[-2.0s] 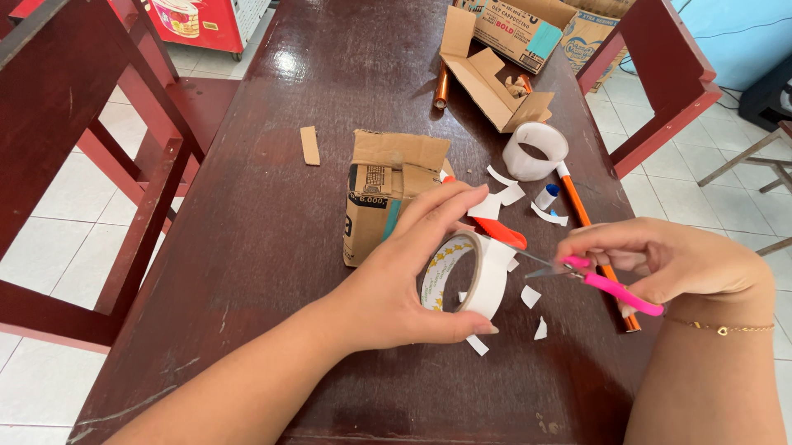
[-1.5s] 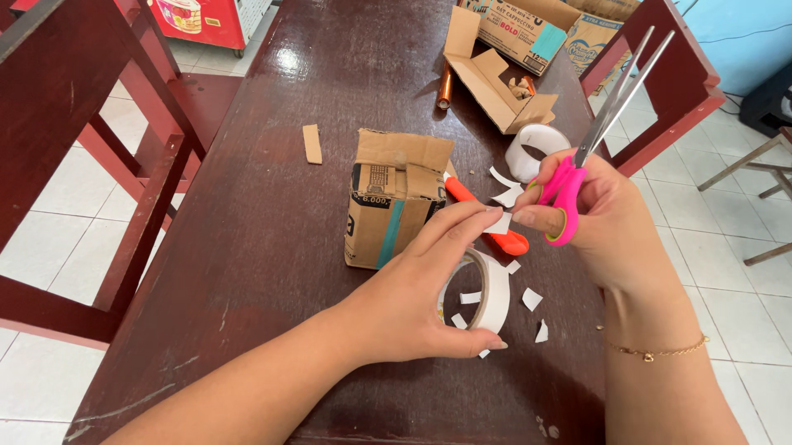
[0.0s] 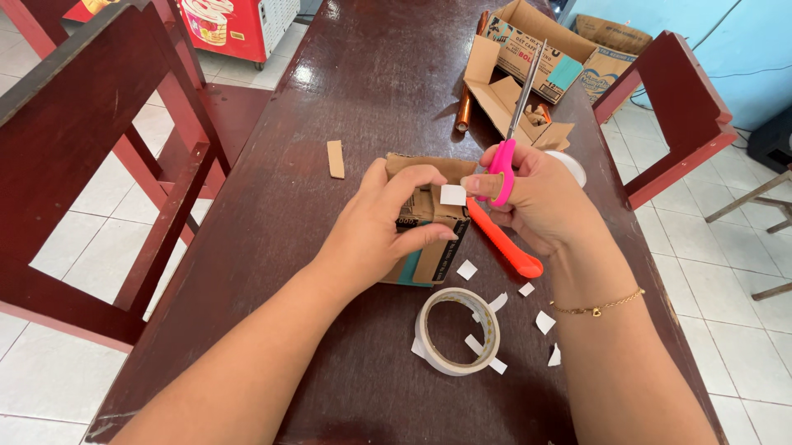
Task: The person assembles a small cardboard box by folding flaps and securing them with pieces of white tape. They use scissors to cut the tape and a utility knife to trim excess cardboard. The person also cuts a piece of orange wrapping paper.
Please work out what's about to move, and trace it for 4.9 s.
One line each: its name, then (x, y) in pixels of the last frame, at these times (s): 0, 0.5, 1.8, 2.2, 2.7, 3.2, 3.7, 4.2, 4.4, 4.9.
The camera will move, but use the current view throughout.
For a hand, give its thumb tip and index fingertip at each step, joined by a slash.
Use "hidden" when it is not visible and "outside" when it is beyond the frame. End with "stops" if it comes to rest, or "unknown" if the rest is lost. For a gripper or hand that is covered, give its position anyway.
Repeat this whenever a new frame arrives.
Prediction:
white tape roll: (457, 330) (457, 330) (457, 330) (457, 330) (457, 330) (511, 297) (523, 266) (521, 268) (515, 266) (500, 263)
pink-handled scissors: (510, 136) (509, 136) (499, 139) (484, 151) (520, 170) (521, 234) (619, 209) (649, 241) (644, 194) (624, 209)
small cardboard box with teal stripe: (424, 226) (425, 228) (426, 227) (425, 228) (420, 224) (411, 212) stops
small white tape piece: (453, 194) (449, 196) (451, 198) (448, 199) (445, 198) (435, 179) stops
left hand: (450, 238)/(438, 177) (450, 237)/(438, 185) (451, 237)/(440, 199) (449, 234)/(434, 200) (444, 230)/(442, 188) (440, 229)/(428, 159) (462, 265)/(407, 138) (521, 351)/(498, 210) (508, 334)/(497, 210) (453, 297)/(485, 204)
right hand: (472, 180)/(486, 161) (468, 184)/(485, 163) (460, 188)/(480, 162) (453, 195)/(467, 177) (480, 207)/(487, 195) (497, 262)/(508, 237) (535, 239)/(564, 197) (547, 268)/(597, 210) (562, 233)/(581, 194) (551, 287)/(552, 223)

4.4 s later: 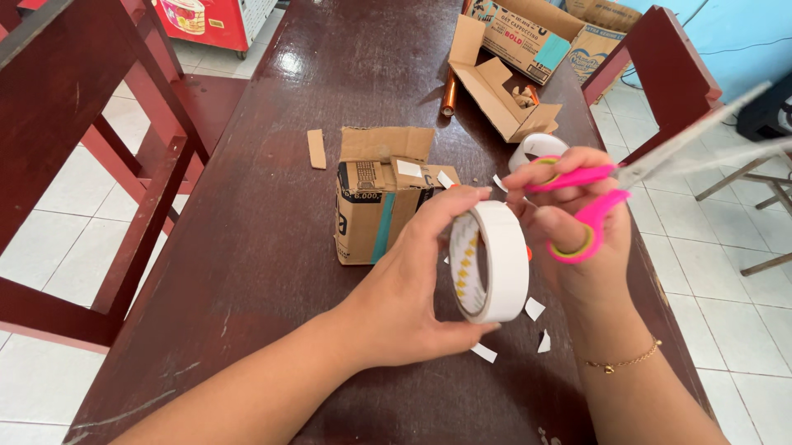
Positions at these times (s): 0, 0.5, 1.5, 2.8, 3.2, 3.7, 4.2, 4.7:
white tape roll: (489, 262) (473, 258) (480, 252) (481, 285) (482, 288) stops
pink-handled scissors: (627, 177) (607, 193) (567, 202) (542, 285) stops
left hand: (490, 329)/(472, 200) (429, 295)/(464, 193) (493, 308)/(479, 208) (470, 317)/(486, 252) (469, 319)/(487, 254) (466, 319)/(484, 264) (466, 322)/(485, 264) (469, 326)/(490, 268)
right hand: (543, 221)/(563, 179) (533, 279)/(533, 210) (509, 273)/(524, 217) (576, 308)/(547, 275) (578, 307)/(544, 279) (580, 309)/(555, 280) (577, 306)/(570, 295) (588, 306)/(580, 300)

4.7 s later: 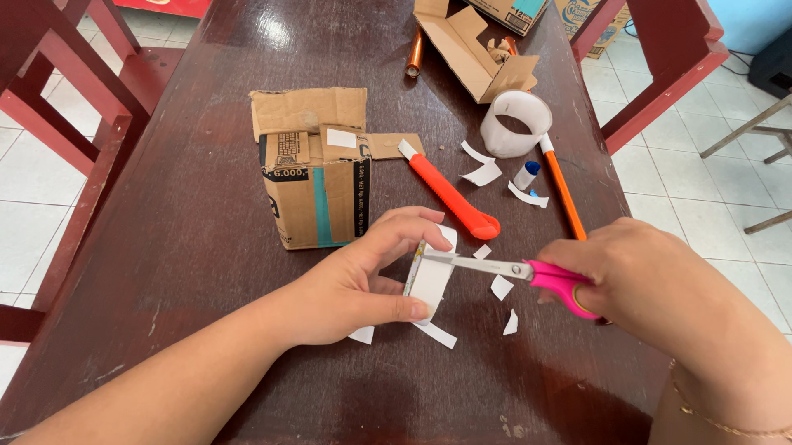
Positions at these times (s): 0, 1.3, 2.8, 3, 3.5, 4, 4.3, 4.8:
white tape roll: (429, 279) (445, 295) (429, 264) (440, 259) (444, 277) stops
pink-handled scissors: (519, 269) (495, 283) (441, 222) stops
small cardboard box with teal stripe: (314, 176) (314, 176) (314, 176) (314, 176) (314, 176) (318, 195) (311, 200) (310, 200)
small white tape piece: (442, 240) (437, 233) (513, 208) (519, 187) (447, 131) (300, 151) (295, 160) (307, 162)
left hand: (421, 317)/(444, 251) (419, 328)/(440, 214) (433, 303)/(435, 200) (447, 316)/(458, 235) (246, 109)/(228, 73) (290, 138)/(322, 151) (295, 143)/(309, 169) (309, 148)/(312, 168)
right hand: (566, 290)/(557, 283) (469, 300)/(497, 273) (532, 206)/(531, 214) (538, 191)/(536, 189) (491, 127)/(484, 142) (346, 136)/(345, 146) (342, 140)/(339, 151) (342, 143)/(343, 154)

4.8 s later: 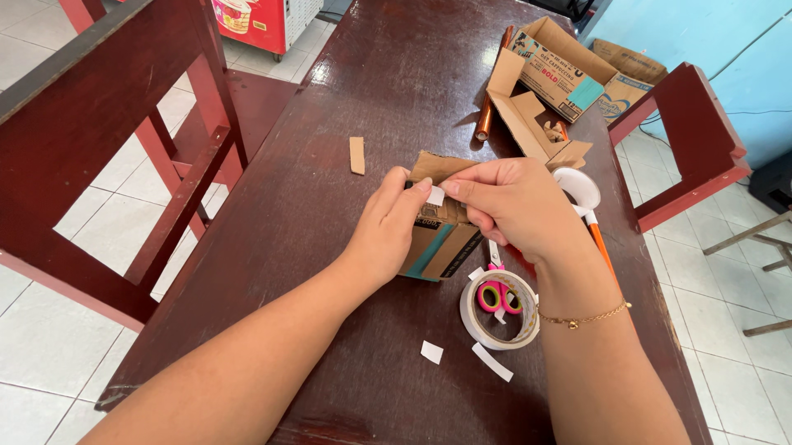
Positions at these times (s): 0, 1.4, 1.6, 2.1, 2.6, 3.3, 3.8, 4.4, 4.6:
small cardboard box with teal stripe: (436, 225) (435, 231) (437, 230) (429, 224) (434, 208) (441, 192) stops
left hand: (421, 184)/(414, 200) (433, 195)/(432, 186) (441, 189)/(437, 184) (419, 189)/(424, 179) (455, 223)/(428, 164) (455, 225)/(426, 171) stops
right hand: (452, 185)/(447, 193) (453, 192)/(445, 201) (458, 190)/(449, 200) (452, 198)/(441, 200) (465, 178)/(465, 172) (463, 197)/(466, 195) stops

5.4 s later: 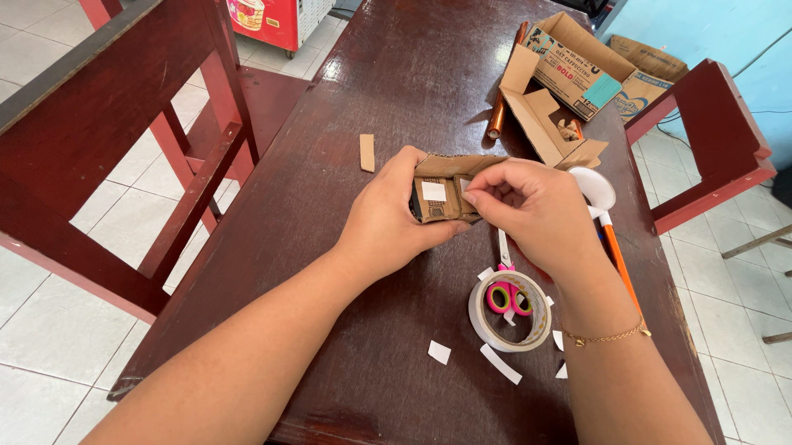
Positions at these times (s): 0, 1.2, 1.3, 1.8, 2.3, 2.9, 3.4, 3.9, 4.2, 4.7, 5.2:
right hand: (472, 196)/(473, 195) (471, 194)/(467, 182) stops

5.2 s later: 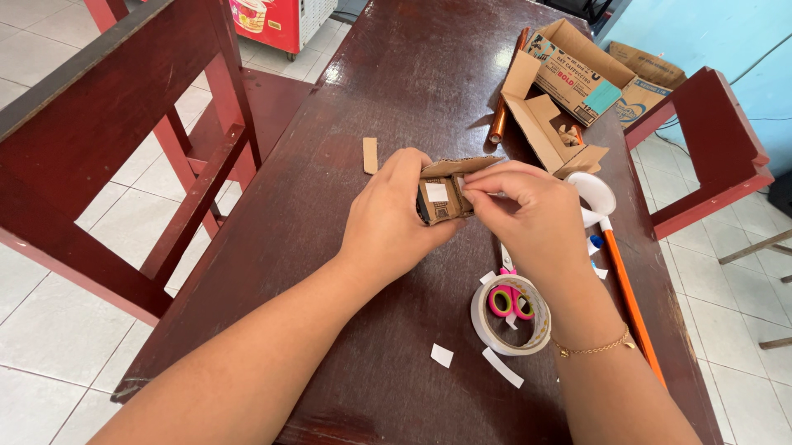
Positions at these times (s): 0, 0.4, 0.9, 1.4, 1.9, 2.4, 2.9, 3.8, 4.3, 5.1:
small cardboard box with teal stripe: (449, 193) (449, 193) (448, 192) (449, 193) (462, 209) (445, 197) (440, 189) stops
left hand: (461, 219)/(427, 177) (461, 221)/(427, 175) (462, 219)/(427, 176) (461, 221)/(427, 176) (461, 236)/(438, 190) (451, 230)/(423, 182) (442, 214)/(415, 172) (447, 215)/(415, 177) stops
right hand: (472, 197)/(468, 185) (472, 196)/(469, 185) (471, 197)/(469, 185) (476, 196)/(471, 186) (478, 209)/(491, 180) (476, 200)/(482, 173) (460, 193)/(461, 182) (462, 195)/(461, 187) stops

